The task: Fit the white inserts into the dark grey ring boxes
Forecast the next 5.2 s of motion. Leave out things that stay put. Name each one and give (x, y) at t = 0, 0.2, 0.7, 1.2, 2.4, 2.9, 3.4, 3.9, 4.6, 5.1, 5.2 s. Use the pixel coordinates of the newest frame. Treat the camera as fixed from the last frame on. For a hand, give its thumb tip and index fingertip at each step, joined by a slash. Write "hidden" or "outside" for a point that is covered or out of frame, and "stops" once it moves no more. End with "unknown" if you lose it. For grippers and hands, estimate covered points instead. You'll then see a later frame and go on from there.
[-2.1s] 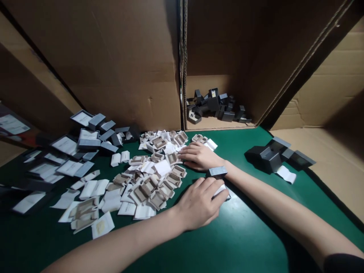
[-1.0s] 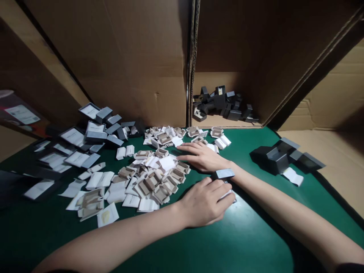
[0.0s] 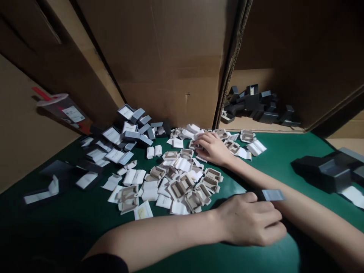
dark grey ring box: (268, 207) (272, 209) (274, 211) (271, 207) (263, 194) (262, 190) stops
white lid insert: hidden hidden hidden hidden (278, 162) (284, 167) (267, 178) (285, 167) (262, 177) (264, 177) (267, 176)
left hand: (279, 227)/(271, 230) (280, 230)/(273, 232) (279, 234)/(279, 232) (280, 237)/(276, 232) (266, 214)/(281, 208) (276, 206)/(275, 188) (270, 203)/(266, 166) (269, 203)/(266, 168) (268, 202)/(268, 168) (271, 203)/(272, 175) (271, 205)/(275, 177)
right hand: (198, 150)/(195, 145) (202, 145)/(201, 142) (203, 136)/(197, 138) (171, 150)/(173, 147) (286, 164)/(287, 156) (294, 166)/(294, 162) (278, 182)/(278, 178) (294, 170)/(294, 165) (269, 177)/(268, 178) (268, 178)/(267, 176) (269, 177)/(269, 167)

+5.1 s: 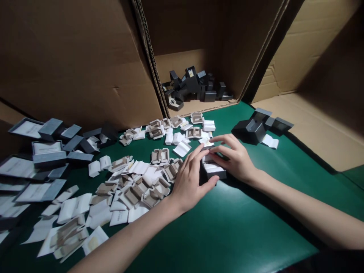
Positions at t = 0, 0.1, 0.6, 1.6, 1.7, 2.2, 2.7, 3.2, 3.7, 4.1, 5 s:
dark grey ring box: (213, 166) (213, 166) (208, 175) (74, 127) outside (12, 159) (22, 153) stops
white lid insert: (209, 155) (209, 154) hidden hidden outside hidden hidden hidden hidden hidden hidden
dark grey ring box: (251, 131) (251, 131) (251, 131) (251, 131) (251, 131) (251, 131) (251, 131) (251, 131) (251, 131) (251, 131) (230, 125)
white lid insert: hidden hidden hidden hidden hidden hidden hidden hidden hidden (119, 169) (120, 148)
left hand: (216, 177)/(211, 152) (217, 178)/(213, 153) (205, 172)/(211, 150) (39, 132)/(40, 117) outside outside outside (68, 151)/(83, 143) (124, 172)/(128, 155) (124, 173)/(131, 156) (127, 151)/(130, 139)
right hand: (212, 155)/(211, 154) (213, 154)/(211, 145) (215, 167)/(212, 160) (212, 179)/(205, 166) (212, 179)/(204, 168) (212, 179)/(205, 172) (214, 181)/(204, 180) (212, 181)/(205, 181) (217, 155)/(212, 145) (227, 141)/(224, 129) (238, 128)/(236, 122)

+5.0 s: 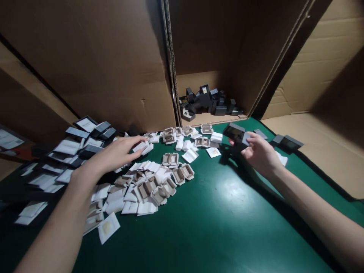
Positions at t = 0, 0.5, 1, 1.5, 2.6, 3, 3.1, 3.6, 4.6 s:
dark grey ring box: (237, 136) (230, 145) (222, 154) (226, 158) (222, 154) (222, 154) (222, 154) (222, 154) (215, 164)
white lid insert: (141, 147) (147, 142) (146, 140) (190, 161) (205, 175) (204, 177) (204, 174) (232, 145) (234, 156)
left hand: (146, 150)/(149, 141) (150, 144)/(151, 137) (144, 140)/(149, 132) (196, 185)/(199, 165) (206, 197)/(218, 196) (236, 253)/(228, 252) (236, 254)/(228, 254) (233, 239)/(233, 245) (214, 197)/(218, 183)
right hand: (245, 140)/(244, 135) (241, 137)/(225, 145) (229, 151)/(224, 151) (229, 156)/(231, 158) (211, 188)/(213, 193) (214, 186)/(209, 188) (216, 181)/(209, 184) (238, 152)/(232, 151) (234, 145)/(234, 143)

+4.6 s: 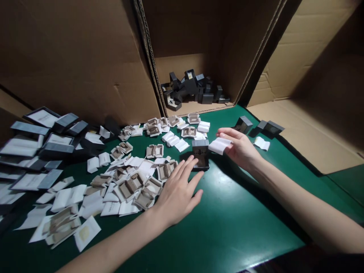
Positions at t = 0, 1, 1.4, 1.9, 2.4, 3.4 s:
dark grey ring box: (200, 155) (201, 164) (201, 166) (198, 163) stops
white lid insert: (220, 146) (200, 159) (200, 161) (196, 159) stops
left hand: (200, 188)/(204, 174) (195, 187)/(210, 183) (193, 188)/(208, 184) (191, 186)/(208, 180) (189, 186)/(206, 179) (192, 183)/(200, 179)
right hand: (219, 134)/(219, 132) (205, 166)/(197, 168) (215, 160)/(206, 166) (216, 168)/(203, 172) (213, 166)/(201, 172) (207, 165)/(199, 170)

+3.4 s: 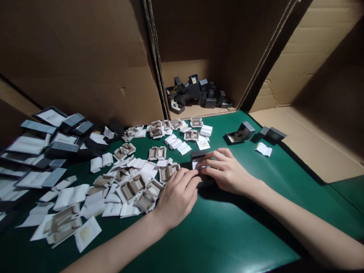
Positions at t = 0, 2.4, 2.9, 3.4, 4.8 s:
white lid insert: (198, 163) (202, 173) (197, 165) (199, 164) (201, 163)
white folded cardboard insert: (191, 136) (191, 136) (191, 136) (191, 136) (210, 138)
left hand: (194, 187)/(202, 183) (195, 193)/(200, 188) (198, 184)/(198, 179) (195, 182)/(200, 174) (199, 180)/(202, 172)

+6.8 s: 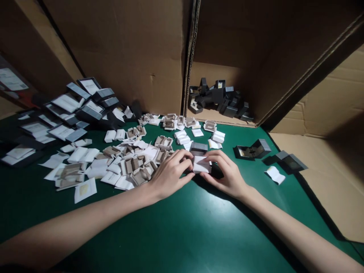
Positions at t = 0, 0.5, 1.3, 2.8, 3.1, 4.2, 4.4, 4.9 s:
white folded cardboard insert: (201, 165) (202, 165) (202, 162) (204, 160) (202, 163) (194, 167) stops
left hand: (193, 172)/(191, 173) (192, 171)/(191, 171) (191, 170)/(191, 168) (190, 170)/(195, 168) (191, 169)/(195, 165) (200, 179)/(197, 163) (198, 177)/(192, 166) (194, 173)/(197, 169)
right hand: (204, 174)/(204, 163) (204, 175)/(205, 164) (204, 170)/(204, 160) (207, 169)/(206, 165) (206, 172)/(204, 167) (205, 174)/(197, 163) (208, 174)/(196, 164) (207, 172)/(201, 171)

